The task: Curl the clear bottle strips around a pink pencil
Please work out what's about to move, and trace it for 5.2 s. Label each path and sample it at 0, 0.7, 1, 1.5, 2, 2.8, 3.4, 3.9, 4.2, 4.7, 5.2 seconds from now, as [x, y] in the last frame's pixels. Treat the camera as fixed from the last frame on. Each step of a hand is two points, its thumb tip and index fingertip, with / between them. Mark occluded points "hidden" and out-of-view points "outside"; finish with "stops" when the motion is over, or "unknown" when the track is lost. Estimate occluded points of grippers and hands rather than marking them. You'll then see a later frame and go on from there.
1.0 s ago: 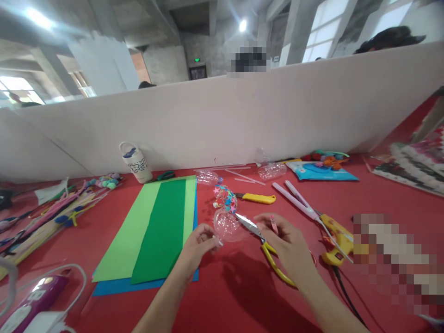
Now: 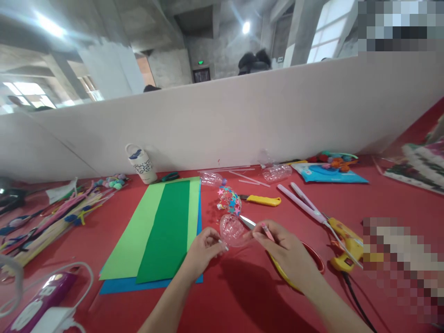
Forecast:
clear plastic bottle top cut into strips: [232, 232] [239, 251] [238, 250] [237, 251] [233, 253] [233, 256] [234, 256] [235, 255] [235, 254] [234, 255] [234, 251]
pink pencil: [271, 238] [262, 243] [261, 244] [261, 241] [254, 249] [252, 250] [252, 249] [253, 249] [252, 247] stops
left hand: [226, 244]/[220, 242] [237, 257]/[237, 252] [234, 257]/[235, 253] [190, 220]/[187, 216] [230, 249]/[229, 251] [241, 254]/[235, 250] [238, 257]/[233, 250] [236, 255]/[234, 253] stops
right hand: [256, 231]/[255, 239] [246, 239]/[252, 250] [246, 239]/[249, 251] [244, 239]/[249, 250] [241, 246]/[241, 251] [241, 246]/[239, 248] [241, 248]/[239, 249] [241, 245]/[239, 247] [242, 246]/[240, 245] [238, 246]/[236, 245] [239, 245]/[237, 251]

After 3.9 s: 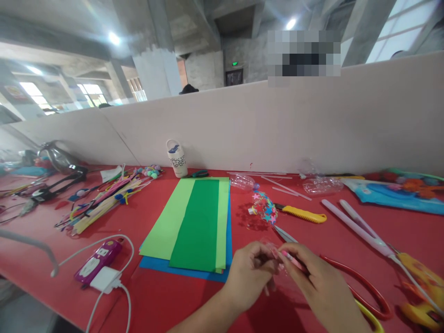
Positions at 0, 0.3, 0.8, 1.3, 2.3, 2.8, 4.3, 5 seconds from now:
clear plastic bottle top cut into strips: [273, 265] [274, 264] [273, 265] [273, 261] [275, 260] [272, 257] [264, 248] [265, 250]
pink pencil: [298, 265] [296, 262] [294, 262] [295, 258] [294, 255] [295, 256] [274, 249] [272, 252]
left hand: [276, 266]/[273, 263] [273, 266]/[271, 263] [272, 268]/[271, 264] [272, 266]/[272, 265] [269, 265]/[279, 269] [269, 263]/[278, 267] [269, 255]/[272, 258] [272, 258]/[270, 260]

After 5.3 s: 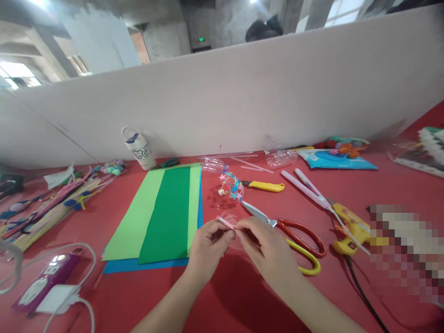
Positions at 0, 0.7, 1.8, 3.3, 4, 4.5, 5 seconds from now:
clear plastic bottle top cut into strips: [230, 230] [232, 237] [234, 235] [239, 239] [236, 235] [237, 237] [236, 242]
right hand: [242, 232]/[237, 237] [234, 232]/[235, 237] [233, 224]/[235, 228] [238, 223]/[236, 231] [239, 222]/[238, 229] [237, 224]/[235, 231] [238, 227]/[234, 235]

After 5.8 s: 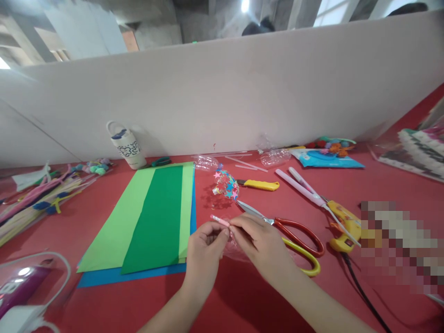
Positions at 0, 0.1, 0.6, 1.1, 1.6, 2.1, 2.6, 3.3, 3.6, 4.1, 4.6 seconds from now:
pink pencil: [224, 223] [225, 222] [226, 223] [229, 223] [232, 227] [226, 225] [229, 222] [230, 224] [232, 227] [227, 226] [229, 220]
left hand: [229, 229]/[230, 235] [230, 230]/[230, 233] [231, 228]/[229, 234] [233, 229]/[226, 231] [233, 230]/[231, 231] [230, 229]/[229, 232] [232, 230]/[230, 233] [231, 232]/[231, 236] [232, 232]/[228, 231] [232, 232]/[231, 233] [228, 231]/[224, 225]
right hand: [234, 226]/[230, 235] [233, 226]/[230, 234] [234, 226]/[232, 236] [236, 225]/[236, 237] [235, 227]/[240, 239] [234, 226]/[235, 235] [234, 223]/[233, 228] [234, 224]/[236, 232] [234, 225]/[236, 234] [231, 230]/[232, 236] [237, 222]/[237, 235]

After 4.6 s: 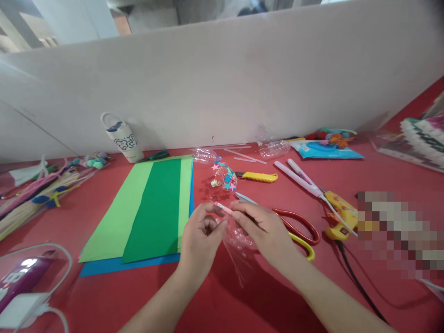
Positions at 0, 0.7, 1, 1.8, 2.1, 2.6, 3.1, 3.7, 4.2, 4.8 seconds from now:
clear plastic bottle top cut into strips: [237, 237] [229, 219] [220, 207] [224, 207] [222, 210] [227, 224] [227, 226] [226, 222] [224, 213] [225, 210]
pink pencil: [227, 210] [234, 207] [229, 212] [230, 211] [226, 213] [226, 214] [227, 216] [226, 213] [233, 206] [241, 200]
left hand: [225, 221]/[222, 215] [225, 218]/[214, 221] [221, 218]/[210, 225] [227, 218]/[228, 219] [224, 218]/[225, 222] [227, 219]/[227, 224] [228, 221]/[227, 227] [223, 222]/[226, 225] [224, 223]/[218, 222] [220, 220]/[214, 219]
right hand: [235, 211]/[234, 225] [238, 207]/[236, 213] [239, 213]/[235, 220] [234, 210]/[239, 226] [232, 214]/[239, 231] [231, 214]/[233, 222] [229, 219]/[237, 225] [231, 216]/[235, 226] [237, 209]/[243, 223] [240, 210]/[241, 203]

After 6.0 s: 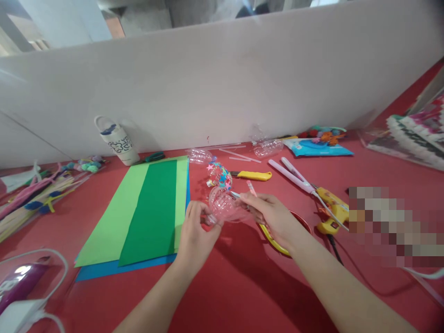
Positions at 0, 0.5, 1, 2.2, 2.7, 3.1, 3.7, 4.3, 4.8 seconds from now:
clear plastic bottle top cut into strips: [222, 205] [221, 206] [223, 215] [221, 203] stops
pink pencil: [254, 193] [265, 200] [253, 188] [246, 244] stops
black smartphone: [395, 224] [395, 224] [395, 224] [420, 206] [361, 223] [373, 224] [379, 231] [385, 233] [380, 234]
left hand: [217, 220]/[211, 218] [217, 221]/[211, 220] [218, 227]/[212, 225] [296, 236]/[283, 227] [291, 191]/[334, 194] [300, 193]/[343, 196] [323, 206]/[346, 206] [323, 210]/[346, 209] [334, 214]/[335, 203]
right hand: [242, 193]/[238, 205] [246, 200]/[250, 209] [248, 196]/[241, 196] [408, 207]/[420, 192] [377, 266]/[345, 217] [382, 266]/[354, 226] [361, 227]/[349, 229] [371, 242]/[352, 223] [339, 228]/[337, 218]

